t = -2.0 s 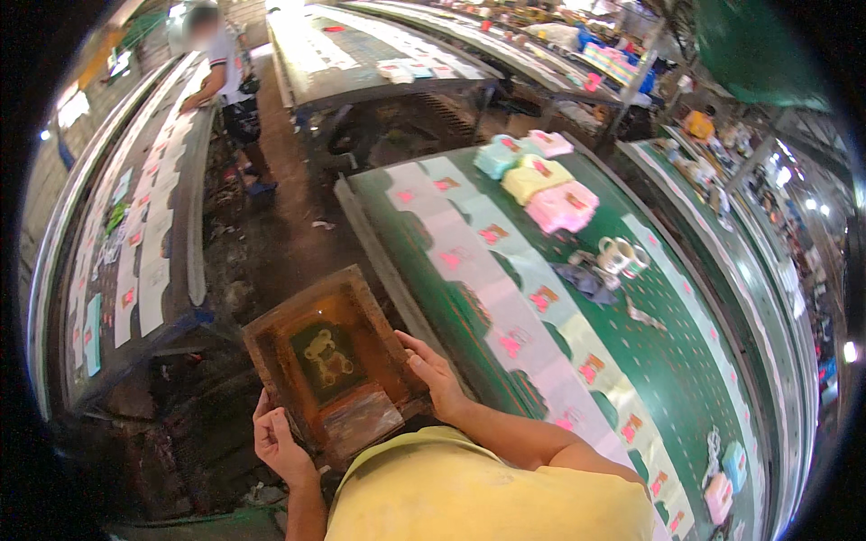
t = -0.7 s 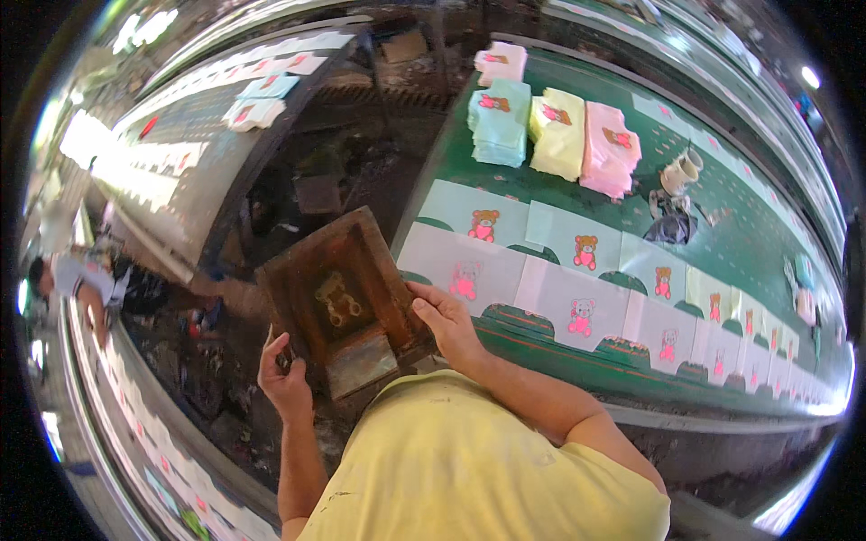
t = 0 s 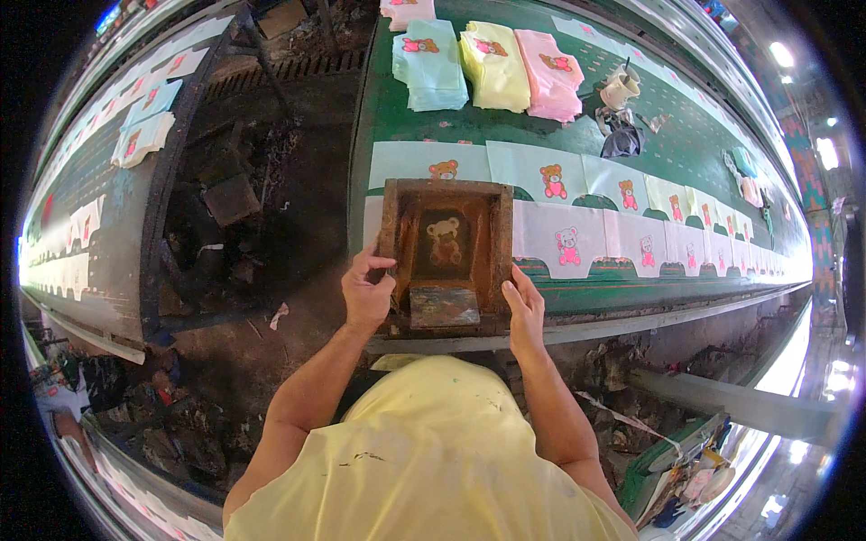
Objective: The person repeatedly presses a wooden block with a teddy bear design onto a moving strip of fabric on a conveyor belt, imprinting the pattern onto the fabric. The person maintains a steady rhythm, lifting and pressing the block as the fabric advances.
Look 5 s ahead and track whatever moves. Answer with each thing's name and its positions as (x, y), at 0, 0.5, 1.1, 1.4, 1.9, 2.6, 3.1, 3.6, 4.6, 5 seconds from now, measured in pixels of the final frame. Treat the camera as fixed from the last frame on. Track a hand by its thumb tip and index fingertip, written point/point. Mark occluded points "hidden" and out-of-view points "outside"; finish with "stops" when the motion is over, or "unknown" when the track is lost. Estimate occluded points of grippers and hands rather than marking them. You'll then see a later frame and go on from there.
wooden screen-printing frame with teddy bear stencil: (445, 256) (446, 259) (448, 257) (449, 254) (450, 251) (451, 254) (453, 255) (554, 255) (553, 255) (560, 255)
small wooden squeegee: (444, 306) (443, 306) (445, 296) (453, 254) (451, 215) (453, 293) (453, 307) (554, 295) (571, 290) (570, 231)
left hand: (389, 274)/(392, 262) (390, 273)/(389, 266) (394, 272)/(392, 266) (396, 254)/(386, 228) (397, 230)/(401, 209) (401, 263)/(396, 239) (393, 269)/(396, 265) (496, 261)/(499, 246) (506, 270)/(506, 265) (513, 272)/(514, 263)
right hand: (505, 282)/(511, 265) (474, 316)/(477, 288) (469, 308)/(450, 290) (480, 257)/(461, 243) (474, 225)/(452, 207) (472, 306)/(447, 287) (489, 320)/(494, 293) (584, 311)/(591, 289) (583, 305)/(572, 289) (590, 236)/(573, 223)

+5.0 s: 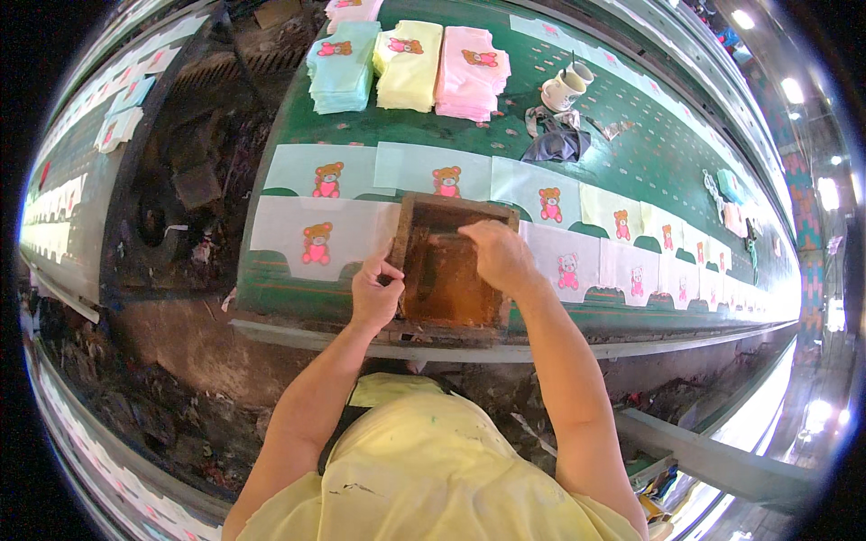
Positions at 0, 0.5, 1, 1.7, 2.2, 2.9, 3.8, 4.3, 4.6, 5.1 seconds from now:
wooden screen-printing frame with teddy bear stencil: (453, 266) (452, 268) (451, 271) (544, 277) (548, 277) (550, 278) (559, 276) (559, 278) (557, 275) (617, 284)
small wooden squeegee: (457, 239) (452, 267) (446, 311) (540, 319) (568, 320) (564, 310) (568, 261) (564, 312) (564, 313) (617, 318)
left hand: (397, 280)/(397, 270) (398, 286)/(400, 275) (396, 282)/(401, 272) (489, 287)/(495, 281) (505, 285)/(505, 279) (506, 285)/(506, 283) (515, 288)/(516, 288) (515, 285)/(517, 284) (511, 285)/(513, 283) (574, 296)/(579, 294)
right hand: (481, 247)/(463, 231) (470, 283)/(449, 262) (447, 341)/(440, 313) (571, 333)/(579, 314) (579, 340)/(584, 324) (573, 322)/(563, 308) (582, 278)/(567, 260) (575, 327)/(561, 308) (571, 327)/(566, 309) (624, 333)/(627, 318)

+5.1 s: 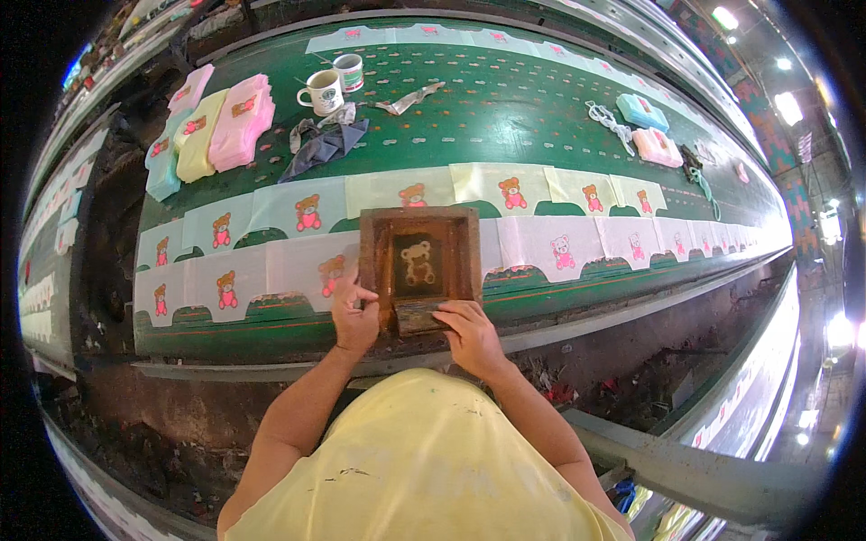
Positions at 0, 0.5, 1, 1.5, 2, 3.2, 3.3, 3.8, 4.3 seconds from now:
wooden screen-printing frame with teddy bear stencil: (421, 275) (451, 274) (450, 274) (458, 269) (455, 272) (449, 273) (451, 272) (528, 265) (545, 263)
small wooden squeegee: (424, 316) (470, 309) (468, 305) (453, 235) (460, 301) (465, 319) (470, 320) (552, 305) (577, 297)
left hand: (371, 300)/(370, 297) (394, 295)/(391, 292) (402, 294)/(400, 291) (410, 292)/(407, 291) (409, 294)/(407, 292) (399, 295)/(398, 294) (401, 298)/(401, 297) (484, 288)/(486, 284) (506, 283)/(505, 280)
right hand: (446, 333)/(436, 314) (483, 323)/(476, 312) (482, 310)/(464, 297) (477, 240)/(457, 227) (480, 312)/(456, 298) (552, 307)/(565, 308) (557, 308)/(570, 309) (617, 291)/(617, 282) (616, 290)/(619, 283)

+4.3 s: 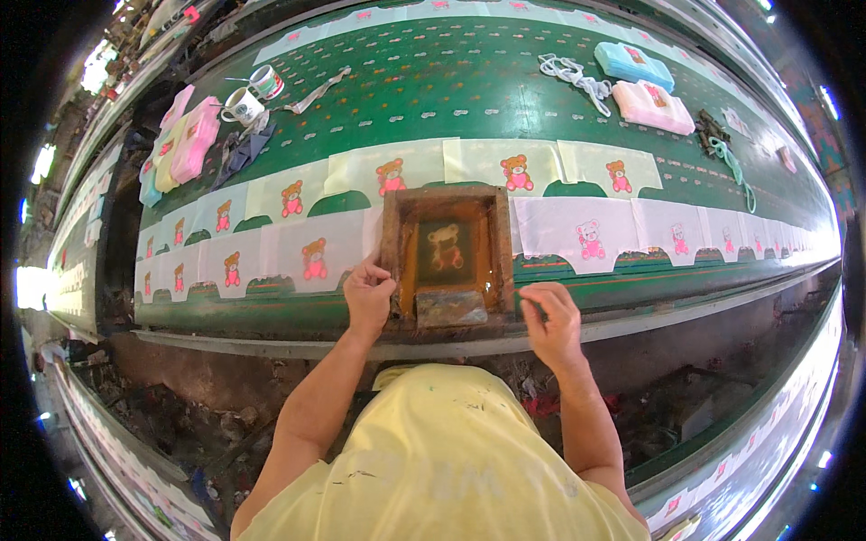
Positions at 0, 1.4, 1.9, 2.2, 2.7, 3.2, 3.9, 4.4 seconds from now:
wooden screen-printing frame with teddy bear stencil: (447, 260) (454, 255) (456, 256) (450, 261) (448, 259) (452, 259) (571, 250) (587, 251)
small wooden squeegee: (451, 308) (449, 215) (450, 240) (448, 292) (446, 298) (449, 297) (579, 288) (601, 281)
left hand: (390, 281)/(385, 279) (409, 275)/(405, 277) (403, 284)/(401, 281) (395, 286)/(393, 273) (393, 284)/(387, 257) (397, 284)/(396, 271) (515, 276)/(517, 271) (527, 275)/(524, 272)
right hand: (524, 303)/(525, 293) (480, 221)/(461, 205) (476, 249)/(452, 237) (470, 307)/(446, 289) (468, 315)/(446, 296) (470, 312)/(451, 296) (596, 302)/(586, 287) (618, 292)/(611, 282)

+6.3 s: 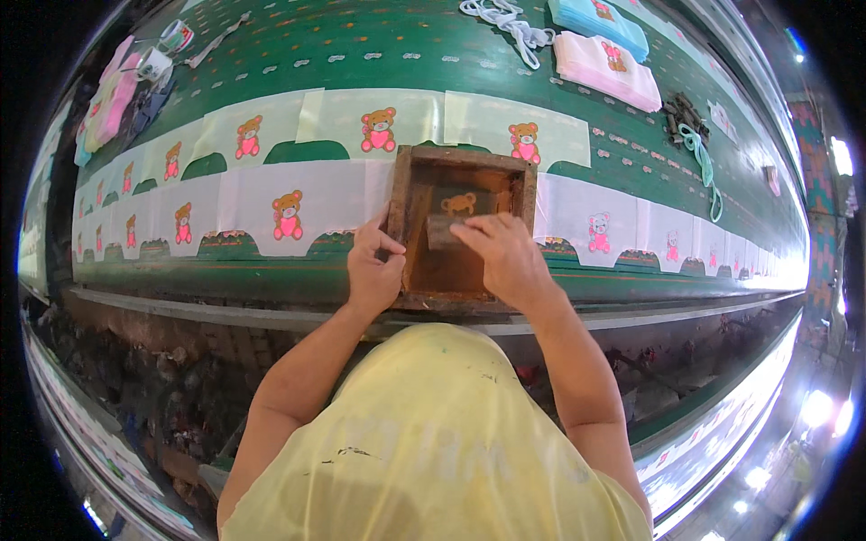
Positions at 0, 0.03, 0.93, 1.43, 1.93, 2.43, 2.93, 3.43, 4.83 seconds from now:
wooden screen-printing frame with teddy bear stencil: (461, 229) (463, 225) (490, 228) (594, 236) (598, 240) (587, 236) (591, 233) (593, 237) (648, 246)
small wooden squeegee: (457, 231) (457, 236) (490, 286) (603, 287) (612, 286) (609, 278) (610, 199) (600, 266) (648, 288)
left hand: (397, 252)/(398, 249) (398, 250)/(398, 248) (423, 250)/(423, 252) (529, 244)/(534, 244) (537, 245)/(538, 243) (540, 248)/(540, 245) (544, 240)/(548, 230) (540, 240)/(546, 225) (607, 257)/(616, 248)
right hand: (485, 251)/(459, 229) (485, 255)/(458, 233) (500, 303)/(499, 287) (604, 300)/(605, 290) (615, 299)/(615, 287) (616, 285)/(605, 267) (623, 210)/(610, 190) (607, 282)/(597, 260) (665, 293)/(669, 289)

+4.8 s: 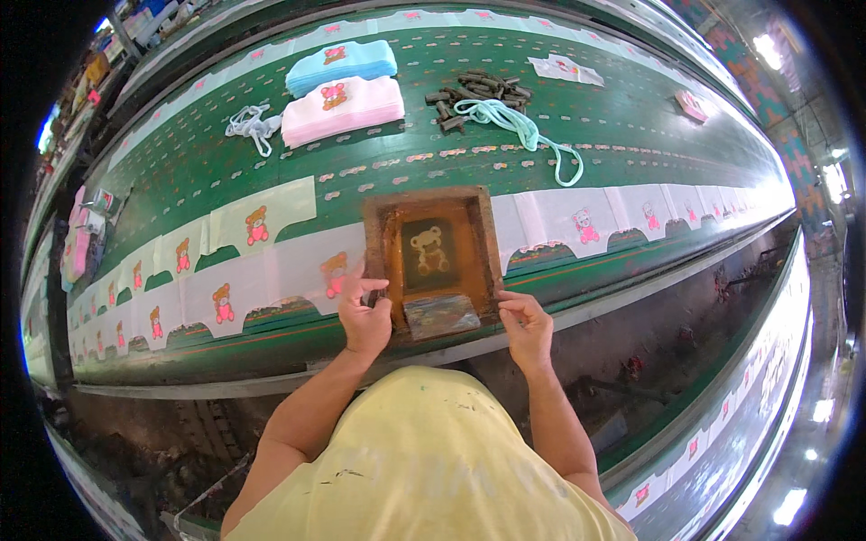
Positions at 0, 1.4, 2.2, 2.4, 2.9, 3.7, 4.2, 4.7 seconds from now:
wooden screen-printing frame with teddy bear stencil: (433, 265) (478, 259) (474, 253) (471, 257) (471, 256) (480, 255) (557, 236) (582, 233)
small wooden squeegee: (441, 315) (485, 306) (474, 223) (465, 213) (477, 269) (488, 296) (568, 276) (597, 267)
left hand: (380, 298)/(382, 286) (429, 288)/(428, 288) (425, 291)/(424, 288) (423, 290)/(421, 287) (424, 290)/(424, 288) (430, 291)/(430, 291) (511, 271)/(513, 269) (532, 261)/(532, 257)
right hand: (500, 310)/(500, 303) (517, 322)/(511, 298) (499, 226)/(479, 214) (492, 217)/(471, 205) (505, 279)/(479, 269) (509, 310)/(498, 293) (582, 290)/(581, 271) (612, 279)/(611, 267)

